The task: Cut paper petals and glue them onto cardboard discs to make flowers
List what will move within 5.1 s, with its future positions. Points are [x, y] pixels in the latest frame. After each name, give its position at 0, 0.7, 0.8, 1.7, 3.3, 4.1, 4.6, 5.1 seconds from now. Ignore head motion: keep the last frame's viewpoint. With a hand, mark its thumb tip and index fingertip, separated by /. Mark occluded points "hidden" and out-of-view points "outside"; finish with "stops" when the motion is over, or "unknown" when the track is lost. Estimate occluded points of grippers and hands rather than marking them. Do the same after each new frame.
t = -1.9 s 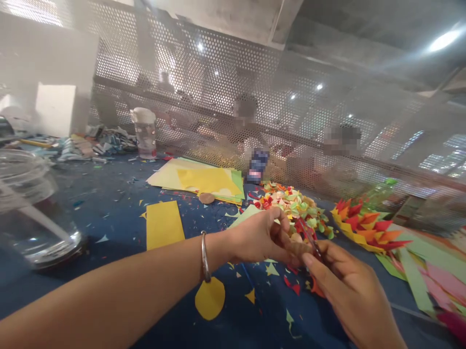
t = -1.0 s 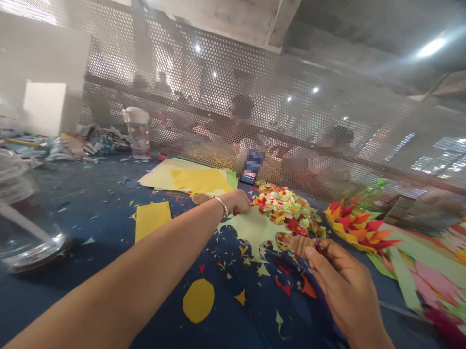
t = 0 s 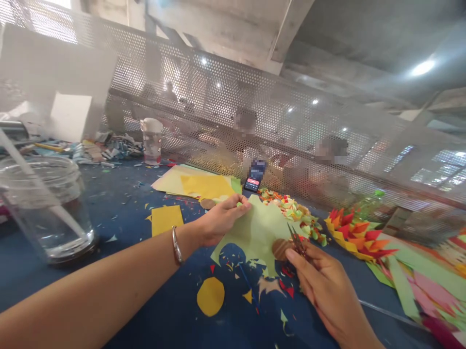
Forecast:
light green paper sheet: [256, 229] [231, 223] [230, 204] [260, 197] [260, 200] [252, 198] [248, 197] [248, 199]
small red scissors: [297, 241] [298, 225] [304, 222] [299, 229] [283, 237] [270, 236] stops
brown cardboard disc: [282, 249] [281, 229] [285, 223] [281, 226] [263, 233] [259, 230] stops
left hand: [252, 203]/[246, 209] [245, 203]/[243, 205] [237, 193]/[246, 206] [256, 214]/[262, 223] [265, 227]/[268, 238] unknown
right hand: [286, 250]/[287, 261] [286, 230]/[298, 254] [289, 226]/[299, 245] [287, 232]/[288, 240] [269, 238]/[272, 254] [273, 235]/[265, 255] [270, 236]/[268, 257] [271, 235]/[272, 257]

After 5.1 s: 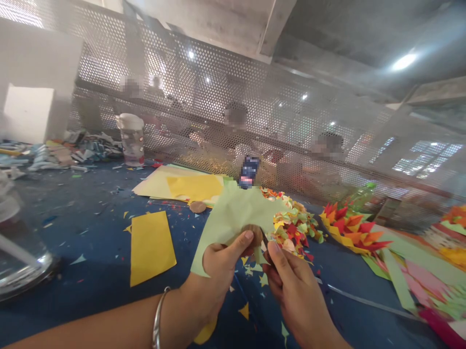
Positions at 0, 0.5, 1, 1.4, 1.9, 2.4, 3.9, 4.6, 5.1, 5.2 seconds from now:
light green paper sheet: [235, 214] [243, 211] [244, 210] [245, 211] [242, 213] [247, 211] [270, 217] [275, 232] [273, 235] [268, 234]
brown cardboard disc: [252, 236] [252, 237] [253, 237] [252, 238] [253, 240] [251, 237] [256, 243] [255, 248] [252, 248] [248, 244]
left hand: [252, 234]/[250, 250] [256, 231]/[246, 253] [256, 231]/[247, 254] [257, 233]/[252, 251] [257, 235]/[252, 254] [259, 234]/[257, 238] [264, 238]/[246, 214] [263, 248]/[255, 221] [261, 249]/[253, 215] [257, 247]/[249, 213]
right hand: [268, 244]/[270, 268] [271, 243]/[271, 276] [272, 243]/[272, 276] [271, 243]/[271, 278] [270, 243]/[270, 276] [271, 242]/[273, 277] [273, 242]/[277, 277] [273, 247]/[279, 281] [275, 250]/[280, 283] [277, 249]/[279, 280]

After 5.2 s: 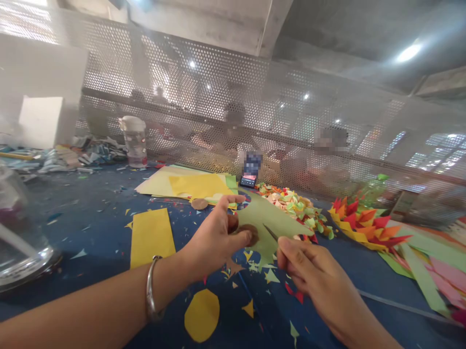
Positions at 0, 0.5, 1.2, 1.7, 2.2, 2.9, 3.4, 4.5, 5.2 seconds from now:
light green paper sheet: [269, 223] [274, 224] [269, 212] [287, 227] [287, 226] [279, 232] [263, 242] [266, 230] [248, 260]
small red scissors: [274, 236] [289, 247] [268, 237] [272, 245] [272, 245] [276, 242] [275, 241] [275, 242] [273, 246]
brown cardboard disc: [248, 235] [260, 252] [247, 226] [258, 241] [259, 242] [258, 238] [259, 241] stops
left hand: [258, 236]/[249, 204] [272, 254]/[258, 223] [255, 223]/[247, 229] [271, 242]/[263, 248] [269, 241]/[261, 260] [273, 242]/[264, 257] [274, 245]/[267, 258] [269, 246]/[251, 260] [264, 254]/[265, 260]
right hand: [280, 238]/[284, 272] [270, 250]/[271, 259] [274, 239]/[273, 267] [274, 240]/[282, 275] [275, 240]/[286, 277] [278, 239]/[290, 275] [277, 240]/[288, 275] [280, 242]/[295, 277] [280, 246]/[294, 279]

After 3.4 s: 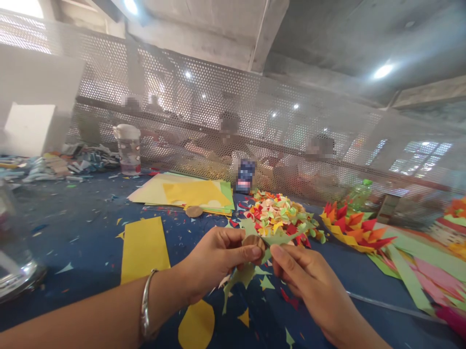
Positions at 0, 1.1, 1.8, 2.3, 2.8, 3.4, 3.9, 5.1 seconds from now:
light green paper sheet: [256, 247] [260, 235] [243, 266] [241, 271] [240, 273] [240, 274] [238, 277] [212, 268]
small red scissors: [269, 246] [269, 248] [267, 251] [264, 252] [263, 254] [262, 258] [260, 260] [258, 245]
brown cardboard disc: [253, 246] [253, 245] [251, 248] [250, 250] [249, 252] [247, 256] [247, 260] hidden
left hand: [267, 250]/[262, 264] [262, 251]/[246, 266] [258, 260]/[260, 265] [255, 261]/[263, 266] [252, 265]/[263, 271] [249, 269]/[261, 278] [249, 273]/[261, 284] unknown
right hand: [271, 245]/[282, 280] [273, 247]/[288, 281] [273, 251]/[288, 283] [272, 253]/[289, 285] [269, 256]/[291, 284] [267, 259]/[292, 285] [265, 259]/[290, 287] [263, 256]/[282, 280]

